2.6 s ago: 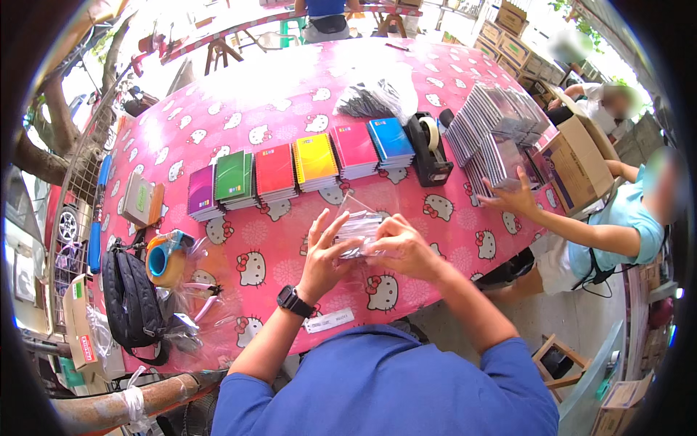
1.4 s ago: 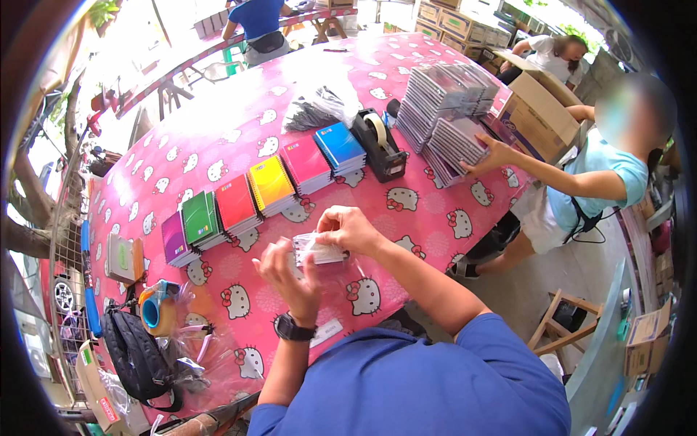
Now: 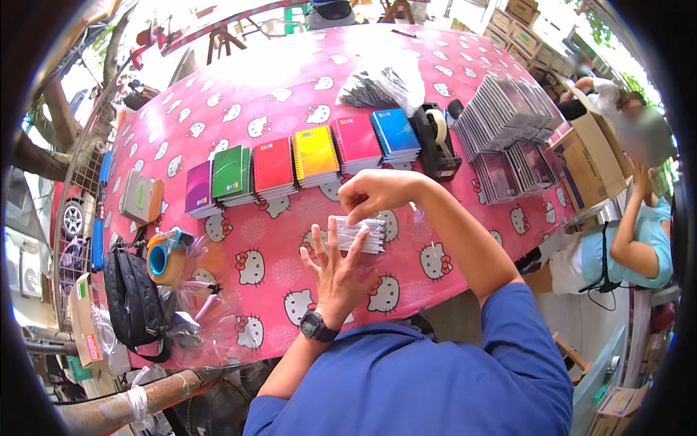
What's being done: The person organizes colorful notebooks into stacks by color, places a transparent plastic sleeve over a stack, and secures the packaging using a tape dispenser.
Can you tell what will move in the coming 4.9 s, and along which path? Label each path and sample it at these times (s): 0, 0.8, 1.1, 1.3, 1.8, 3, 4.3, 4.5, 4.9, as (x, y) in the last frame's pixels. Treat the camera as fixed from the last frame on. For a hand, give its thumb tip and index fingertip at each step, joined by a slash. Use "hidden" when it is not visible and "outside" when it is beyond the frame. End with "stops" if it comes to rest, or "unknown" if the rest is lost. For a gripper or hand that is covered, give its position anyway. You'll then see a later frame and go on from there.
plastic-wrapped notebook bundle: (359, 234) (366, 227) (357, 226) (359, 225) (365, 242) (374, 251) (377, 261) stops
left hand: (371, 272)/(364, 230) (372, 255)/(361, 183) (364, 251)/(327, 190) (365, 249)/(339, 194) (380, 258)/(351, 232) (377, 291)/(386, 273) (376, 293)/(384, 279) (375, 293)/(382, 276) (373, 281)/(361, 246)
right hand: (352, 224)/(358, 214) (408, 216)/(411, 212) (377, 195)/(376, 199) (354, 207)/(360, 214) (371, 228)/(383, 226) (405, 277)/(400, 261) (404, 276)/(405, 267) (396, 270)/(396, 266) (389, 253)/(389, 244)

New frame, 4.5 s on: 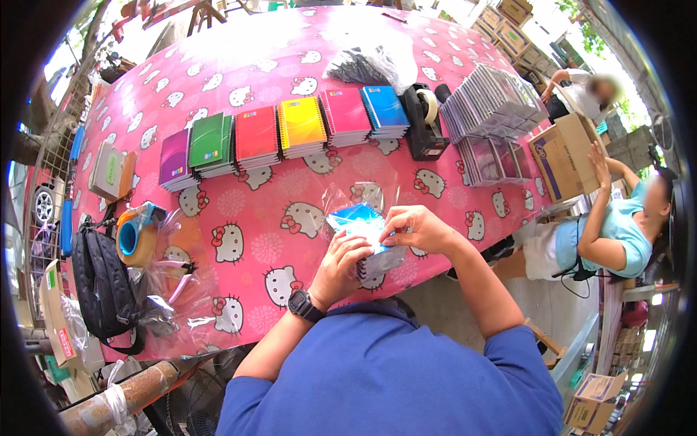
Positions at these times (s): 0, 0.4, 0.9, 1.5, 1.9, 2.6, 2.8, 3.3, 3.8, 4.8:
plastic-wrapped notebook bundle: (365, 234) (368, 233) (361, 221) (364, 226) (364, 222) (374, 227) (372, 198) (360, 209) (356, 217) (354, 220)
left hand: (362, 269)/(372, 251) (361, 256)/(351, 218) (362, 246)/(359, 226) (355, 226)/(332, 196) (355, 223)/(322, 193) (362, 244)/(380, 201) (363, 222)/(350, 169) (340, 248)/(324, 189) (357, 247)/(327, 189) (331, 191)/(327, 165)
right hand: (386, 245)/(387, 240) (383, 225)/(384, 216) (373, 243)/(375, 222) (359, 201)/(370, 190) (356, 191)/(360, 195) (374, 181)/(386, 167) (411, 186)/(412, 179) (368, 228)/(362, 181) (374, 244)/(383, 183) (397, 182)/(395, 180)

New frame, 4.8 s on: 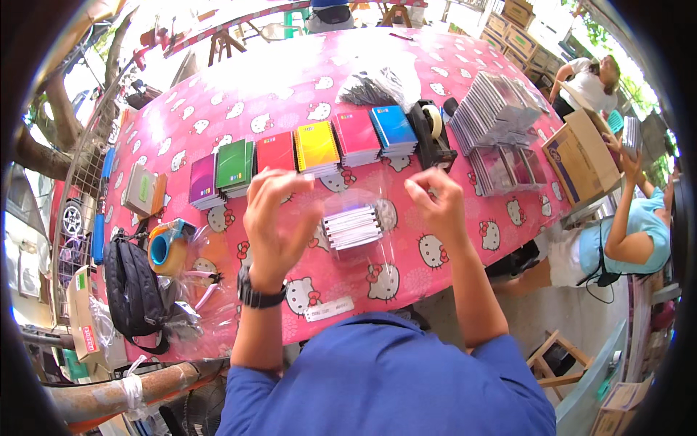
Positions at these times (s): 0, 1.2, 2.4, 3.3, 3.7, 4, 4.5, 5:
left hand: (331, 204)/(325, 181) (318, 261)/(348, 236) (330, 254)/(360, 235) (328, 262)/(363, 235) (350, 254)/(352, 236) (349, 237)/(343, 228) (344, 223)/(332, 196) (352, 260)/(350, 216)
right hand: (400, 194)/(399, 193) (391, 265)/(354, 251) (448, 153)/(449, 156) (349, 228)/(364, 218) (364, 253)/(364, 242) (381, 218)/(380, 206) (362, 221)/(355, 203) (362, 261)/(354, 232)

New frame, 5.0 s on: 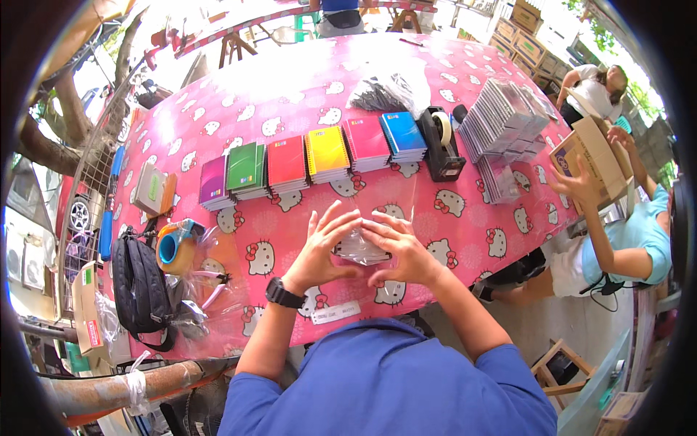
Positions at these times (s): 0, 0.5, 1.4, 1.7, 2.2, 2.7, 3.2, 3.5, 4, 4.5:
plastic-wrapped notebook bundle: (360, 242) (360, 244) (353, 252) (358, 249) (361, 247) (367, 250) (363, 260) (388, 222) (518, 167) (530, 182)
left hand: (361, 265)/(360, 222) (357, 246)/(352, 232) (369, 286)/(367, 251) (370, 285)/(369, 250) (371, 281)/(370, 247) (376, 281)/(378, 238) (352, 279)/(378, 235) (407, 227)/(370, 172) (390, 269)/(378, 241) (324, 274)/(301, 255)
right hand: (370, 266)/(363, 238) (365, 251)/(372, 247) (431, 172)/(431, 171) (450, 150)/(456, 153) (437, 183)/(438, 185) (365, 242)/(379, 224) (364, 241)/(371, 237) (389, 272)/(418, 213) (514, 182)/(534, 167) (375, 265)/(369, 237)

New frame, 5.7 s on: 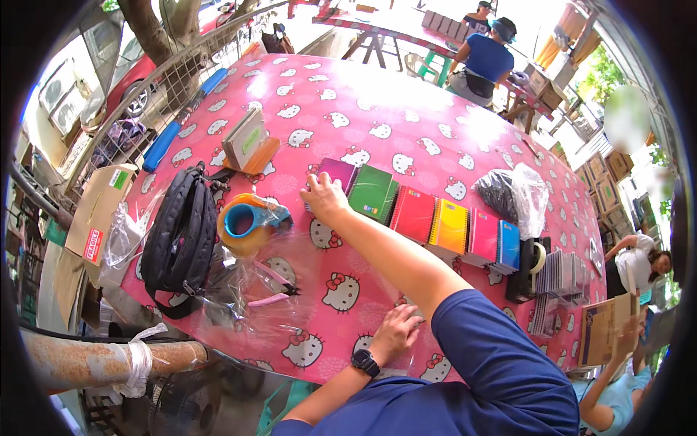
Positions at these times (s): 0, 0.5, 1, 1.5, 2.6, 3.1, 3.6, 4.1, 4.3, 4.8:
purple spiral notebook: (335, 175) (333, 179) (340, 154) (401, 302) (398, 324) hidden hidden hidden hidden hidden
green spiral notebook: (371, 192) (371, 192) (371, 192) (371, 192) (417, 285) (400, 303) (401, 321) (403, 321) (375, 290) (375, 284)
red spiral notebook: (413, 214) (413, 214) (413, 214) (413, 214) (413, 214) (411, 213) (396, 291) (390, 297) (391, 286) (391, 283)
yellow spiral notebook: (449, 227) (449, 227) (449, 227) (449, 227) (449, 227) (449, 227) (449, 227) (435, 269) (413, 305) (414, 305)
left hand: (416, 331)/(419, 318) (409, 331)/(411, 320) (412, 331)/(417, 313) (394, 312)/(394, 296) (380, 287)/(387, 295) (396, 303)/(386, 297) (389, 300)/(377, 295) (378, 295)/(373, 292) (392, 302)/(382, 294) (396, 307)/(380, 293)
right hand: (309, 201)/(305, 191) (303, 204)/(301, 195) (350, 166)/(351, 160) (395, 268)/(399, 251) (434, 261)/(427, 254) (413, 225)/(412, 225) (430, 273)/(440, 265) (453, 249)/(452, 242) (422, 269)/(427, 260) (480, 233)/(484, 228)

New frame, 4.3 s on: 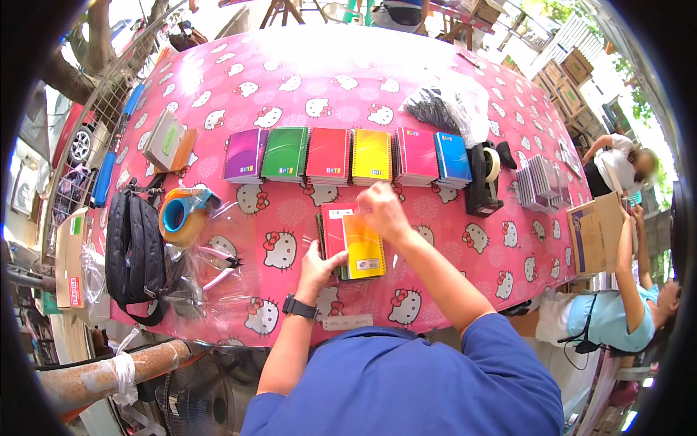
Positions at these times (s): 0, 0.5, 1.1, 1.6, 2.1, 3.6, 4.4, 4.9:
green spiral notebook: (323, 240) (321, 235) (323, 227) (320, 230) (334, 219) hidden hidden hidden
red spiral notebook: (335, 231) (335, 228) (329, 227) (326, 233) (346, 210) hidden hidden hidden
yellow spiral notebook: (364, 245) (365, 244) (377, 258) (375, 256) hidden hidden hidden hidden
pink spiral notebook: (417, 153) (409, 145) (357, 238) (354, 237) (372, 222) hidden hidden hidden
blue spiral notebook: (453, 157) (453, 157) (450, 151) (435, 163) (368, 261) (377, 266) (375, 267) (368, 264)
clear plastic wrapping sheet: hidden hidden hidden hidden hidden (410, 261) (387, 252) (367, 246)
left hand: (340, 248)/(332, 242) (346, 251)/(329, 241) (351, 249)/(331, 240) (346, 247)/(328, 240) (360, 266)/(342, 229) (375, 255)/(358, 252) (373, 275)/(338, 246) (344, 259)/(341, 248)
right hand: (361, 205)/(365, 194) (416, 153)/(421, 147) (433, 159)/(456, 155) (446, 170)/(442, 160) (370, 259)/(388, 219) (427, 266)/(435, 263) (395, 277)/(397, 266) (378, 268)/(391, 250)

